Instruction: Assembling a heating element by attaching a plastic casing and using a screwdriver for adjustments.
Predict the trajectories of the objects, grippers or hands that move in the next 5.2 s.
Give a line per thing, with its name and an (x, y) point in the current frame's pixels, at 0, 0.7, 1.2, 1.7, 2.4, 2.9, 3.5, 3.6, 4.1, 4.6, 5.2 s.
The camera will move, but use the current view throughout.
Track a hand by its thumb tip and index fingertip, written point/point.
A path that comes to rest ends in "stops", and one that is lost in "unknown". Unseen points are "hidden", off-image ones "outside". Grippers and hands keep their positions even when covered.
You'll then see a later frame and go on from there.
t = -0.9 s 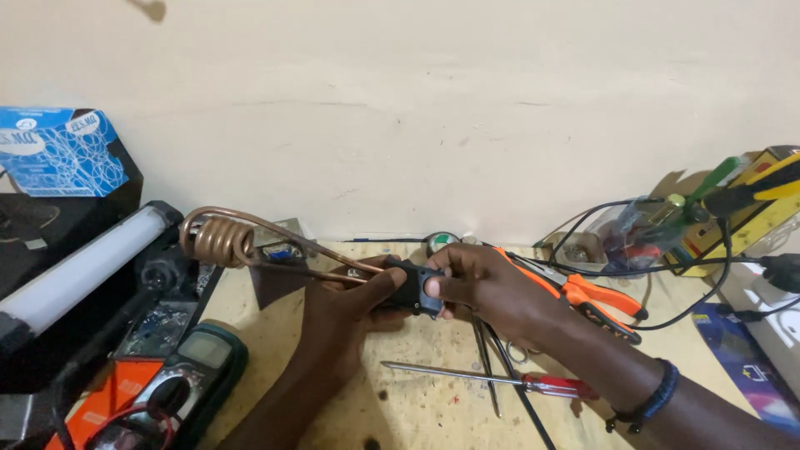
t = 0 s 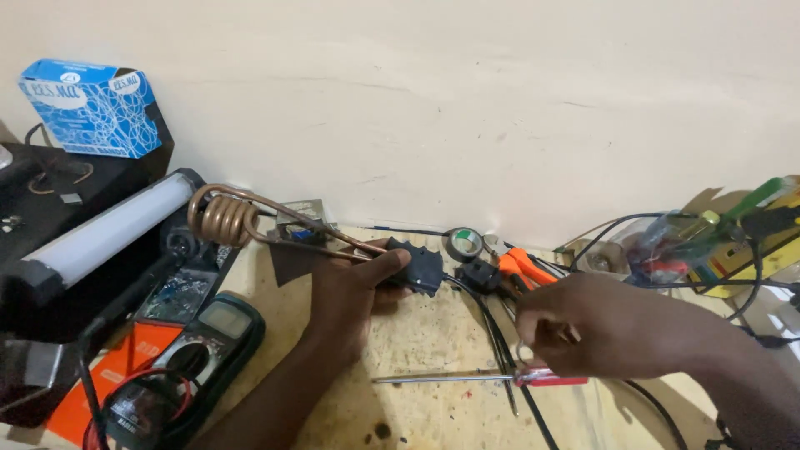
red-handled screwdriver: (494, 378) (525, 246) (528, 254) (527, 257) (507, 261) (512, 258) (511, 257) (516, 261) (507, 251) (510, 264) (509, 263)
right hand: (537, 351)/(545, 357) (584, 232)/(574, 226) (566, 235)/(586, 229) (561, 237)/(578, 235) (547, 261)/(520, 226) (538, 253)/(522, 213) (556, 255)/(517, 206) (539, 233)/(537, 229) (550, 257)/(518, 192) (533, 254)/(513, 218) (532, 252)/(520, 202)

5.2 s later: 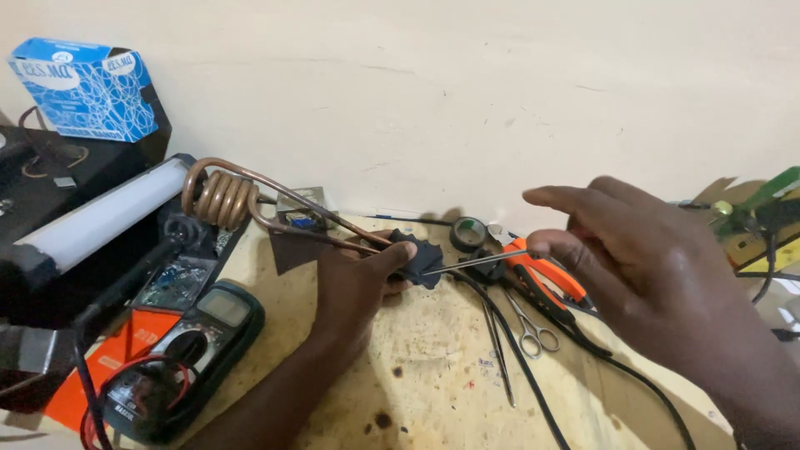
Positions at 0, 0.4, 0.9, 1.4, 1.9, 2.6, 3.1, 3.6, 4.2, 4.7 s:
copper coil immersion heater with black casing: (311, 221) (312, 221) (311, 223) (323, 230) (324, 243) (317, 240) (316, 235) (319, 237) (322, 235) (315, 233)
red-handled screwdriver: (518, 252) (518, 256) (521, 251) (484, 336) (482, 359) stops
left hand: (411, 243)/(402, 241) (413, 243)/(404, 240) (410, 245)/(400, 239) (426, 255)/(418, 239) (432, 264)/(422, 238) (417, 257)/(404, 226) (413, 255)/(402, 230) (419, 254)/(409, 230) (419, 257)/(409, 251) (409, 247)/(398, 242)
right hand: (542, 241)/(530, 190) (541, 236)/(531, 225) (546, 238)/(544, 216) (512, 313)/(503, 310) (372, 213)/(368, 217) (331, 221)/(337, 220) (348, 216)/(349, 223) (341, 226)/(360, 231) (350, 240)/(346, 243) (394, 191)/(399, 196)

